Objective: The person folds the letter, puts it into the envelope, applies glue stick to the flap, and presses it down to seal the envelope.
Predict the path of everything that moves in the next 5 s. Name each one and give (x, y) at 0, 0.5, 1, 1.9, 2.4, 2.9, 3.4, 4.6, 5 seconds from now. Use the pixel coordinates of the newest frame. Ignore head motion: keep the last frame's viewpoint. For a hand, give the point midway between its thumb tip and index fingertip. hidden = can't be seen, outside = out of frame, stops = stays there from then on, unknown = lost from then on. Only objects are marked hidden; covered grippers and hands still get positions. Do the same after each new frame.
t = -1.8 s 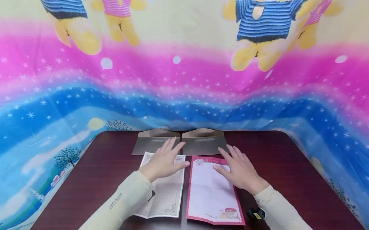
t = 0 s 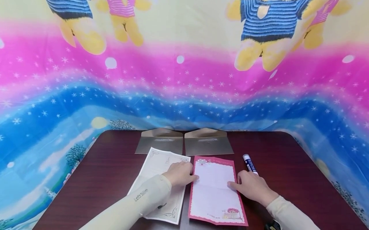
pink-bordered letter paper: (216, 188) (218, 183) (216, 179) (206, 165) (204, 161) (206, 172) (206, 180) (197, 172) (199, 170)
left hand: (197, 179) (198, 173) (200, 174) (188, 160) (185, 158) (185, 158) (185, 163) (186, 159) (188, 159)
right hand: (236, 187) (235, 182) (234, 178) (226, 166) (224, 162) (225, 158) (222, 160) (217, 159) (210, 166)

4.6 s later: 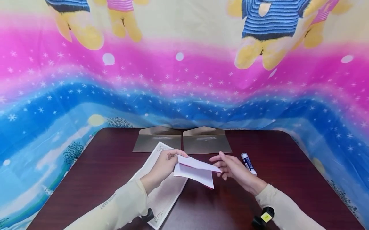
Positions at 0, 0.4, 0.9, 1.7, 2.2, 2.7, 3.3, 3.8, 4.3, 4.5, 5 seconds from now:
pink-bordered letter paper: (196, 171) (198, 168) (202, 177) (203, 166) (209, 164) (212, 163) (218, 158) (220, 158) stops
white letter paper with ornate border: (157, 185) (157, 185) (157, 185) (157, 185) (157, 185) (157, 182) (157, 181) (151, 183) (145, 186) (140, 186) (140, 186)
left hand: (185, 157) (187, 157) (190, 168) (194, 165) (197, 161) (197, 164) (200, 162) (188, 161) (179, 159) (182, 155) (189, 146)
right hand: (216, 158) (209, 165) (212, 161) (210, 159) (217, 160) (220, 159) (226, 154) (228, 153) stops

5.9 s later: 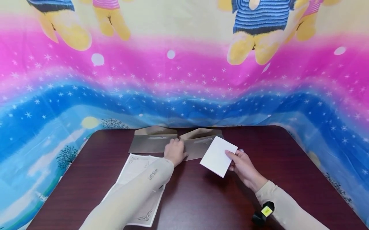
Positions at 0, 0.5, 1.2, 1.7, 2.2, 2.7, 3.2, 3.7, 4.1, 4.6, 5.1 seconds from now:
pink-bordered letter paper: (219, 157) (218, 157) (218, 157) (220, 158) (219, 162) (218, 163) (214, 170) (216, 166) (209, 164) stops
gold envelope: (200, 144) (200, 144) (203, 147) (202, 137) (187, 126) (183, 129) (179, 152) (183, 153) (184, 160) stops
left hand: (187, 150) (185, 146) (190, 145) (189, 138) (174, 129) (168, 124) (165, 131) (177, 139) (178, 144) (176, 147) (181, 151)
right hand: (227, 152) (227, 152) (226, 153) (228, 153) (227, 156) (226, 157) (222, 162) (223, 157) (213, 153) stops

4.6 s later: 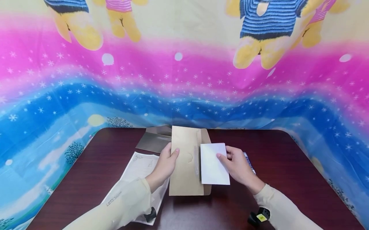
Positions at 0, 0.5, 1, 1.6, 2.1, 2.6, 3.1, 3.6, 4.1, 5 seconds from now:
pink-bordered letter paper: (214, 164) (213, 164) (210, 164) (211, 161) (210, 160) (208, 158) hidden hidden hidden hidden
gold envelope: (189, 161) (191, 161) (191, 161) (192, 160) (196, 161) (195, 160) (197, 162) (198, 163) (190, 147) (196, 147)
left hand: (180, 147) (185, 151) (185, 150) (185, 152) (188, 153) (187, 151) (189, 153) (193, 163) (186, 149) (188, 157)
right hand: (219, 153) (218, 156) (214, 155) (213, 152) (209, 150) (208, 153) (202, 160) (204, 159) (214, 148) (220, 160)

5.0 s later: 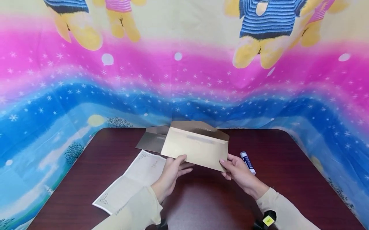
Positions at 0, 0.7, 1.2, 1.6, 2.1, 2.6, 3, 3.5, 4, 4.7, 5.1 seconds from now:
gold envelope: (196, 146) (202, 162) (200, 169) (200, 174) (203, 177) (204, 181) stops
blue and white glue stick: (248, 163) (248, 163) (248, 163) (248, 163) (248, 163) (248, 163) (248, 163) (248, 163) (247, 164) (243, 156) (231, 159)
translucent glue stick cap: (243, 154) (243, 154) (243, 154) (243, 154) (243, 154) (243, 154) (243, 154) (243, 154) (244, 155) (236, 149) (223, 155)
left hand: (189, 157) (177, 166) (172, 167) (176, 176) (184, 192) (183, 196) (186, 193) (196, 180) (203, 175) (201, 174) (201, 170)
right hand: (220, 160) (225, 175) (225, 182) (227, 186) (232, 186) (234, 191) (234, 187) (242, 165) (251, 164) (246, 158) (235, 162)

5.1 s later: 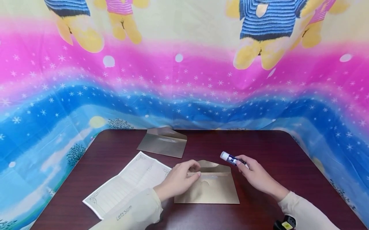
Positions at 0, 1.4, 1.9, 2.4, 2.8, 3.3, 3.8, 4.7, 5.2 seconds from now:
blue and white glue stick: (232, 160) (212, 188) (212, 186) (249, 172) (243, 173) (233, 175) (232, 177) (232, 175) (229, 168)
translucent glue stick cap: (224, 156) (201, 184) (200, 182) (180, 166) (167, 155) (177, 153) (177, 156) (174, 160) hidden
left hand: (202, 171) (208, 187) (207, 184) unknown
right hand: (236, 163) (209, 191) (210, 190) (244, 176) (241, 176) (231, 177) (229, 179) (228, 177) (227, 171)

